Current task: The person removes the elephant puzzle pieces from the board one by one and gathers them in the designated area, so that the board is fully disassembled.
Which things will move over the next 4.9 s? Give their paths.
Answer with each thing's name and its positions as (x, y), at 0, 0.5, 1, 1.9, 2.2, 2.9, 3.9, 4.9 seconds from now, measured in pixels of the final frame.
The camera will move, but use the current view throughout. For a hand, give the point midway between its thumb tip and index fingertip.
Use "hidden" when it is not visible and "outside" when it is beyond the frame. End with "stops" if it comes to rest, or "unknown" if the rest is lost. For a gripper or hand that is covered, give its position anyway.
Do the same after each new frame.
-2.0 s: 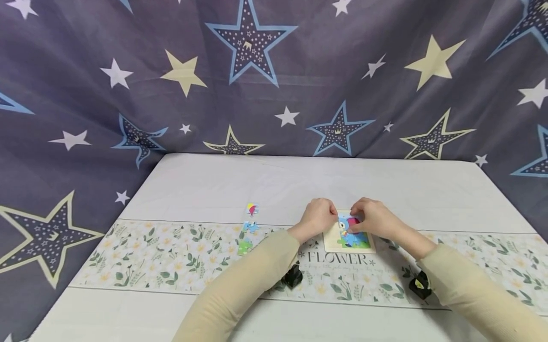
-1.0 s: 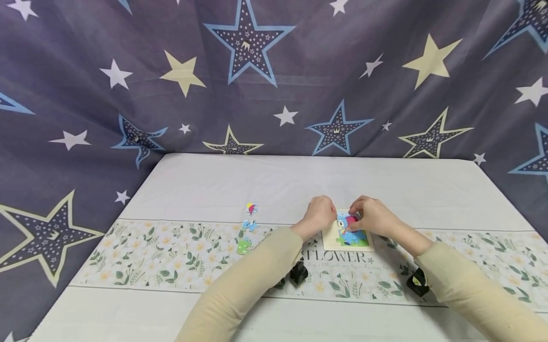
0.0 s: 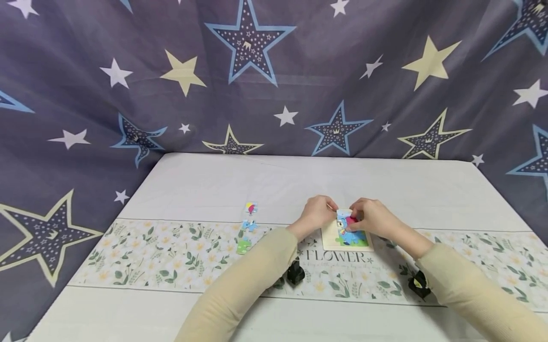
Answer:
light blue puzzle piece with magenta tip: (343, 213) (337, 212) (319, 210) (283, 204) (279, 203) (275, 204) stops
left hand: (330, 211) (324, 209) (308, 206) (273, 200) (268, 198) (264, 200) stops

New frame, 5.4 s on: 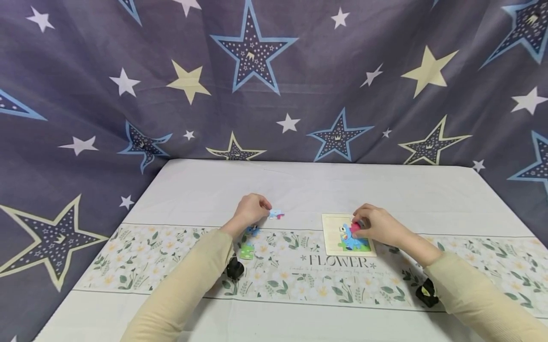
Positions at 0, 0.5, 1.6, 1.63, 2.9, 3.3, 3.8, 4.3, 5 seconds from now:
left hand: (264, 210) (275, 208) (317, 219) (318, 219) (340, 230) (340, 231) (340, 230) (339, 229) (338, 223)

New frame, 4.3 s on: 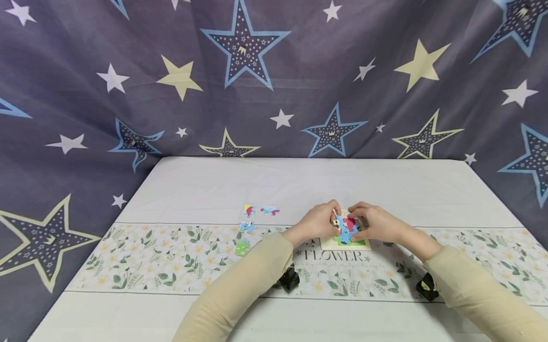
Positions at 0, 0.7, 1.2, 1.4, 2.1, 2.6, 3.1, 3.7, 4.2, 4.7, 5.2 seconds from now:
blue puzzle piece with elephant eye: (340, 223) (340, 222) (327, 221) (321, 222) (306, 223) (297, 222) (283, 224) (272, 226) stops
left hand: (334, 224) (332, 218) (322, 216) (315, 216) (301, 218) (292, 216) (278, 219) (267, 221) (264, 221) (263, 221) (271, 218)

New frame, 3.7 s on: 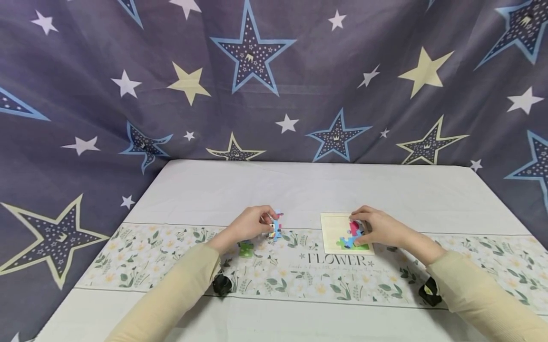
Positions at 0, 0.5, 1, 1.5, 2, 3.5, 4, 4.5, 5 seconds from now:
left hand: (271, 224) (268, 224) (268, 224) (275, 220) (308, 223) (341, 242) (341, 242) (341, 240) (341, 236)

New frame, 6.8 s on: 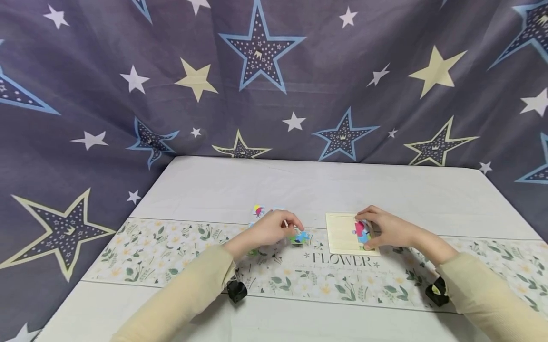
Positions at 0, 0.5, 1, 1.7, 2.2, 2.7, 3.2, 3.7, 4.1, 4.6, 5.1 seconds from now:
blue and green puzzle piece: (299, 237) (284, 244) (275, 248) (275, 248) (276, 248) (276, 248) hidden hidden hidden hidden hidden
left hand: (294, 231) (278, 237) (270, 241) (270, 242) (274, 237) (295, 230) (324, 234) (343, 231) (347, 227) (346, 221) (348, 223)

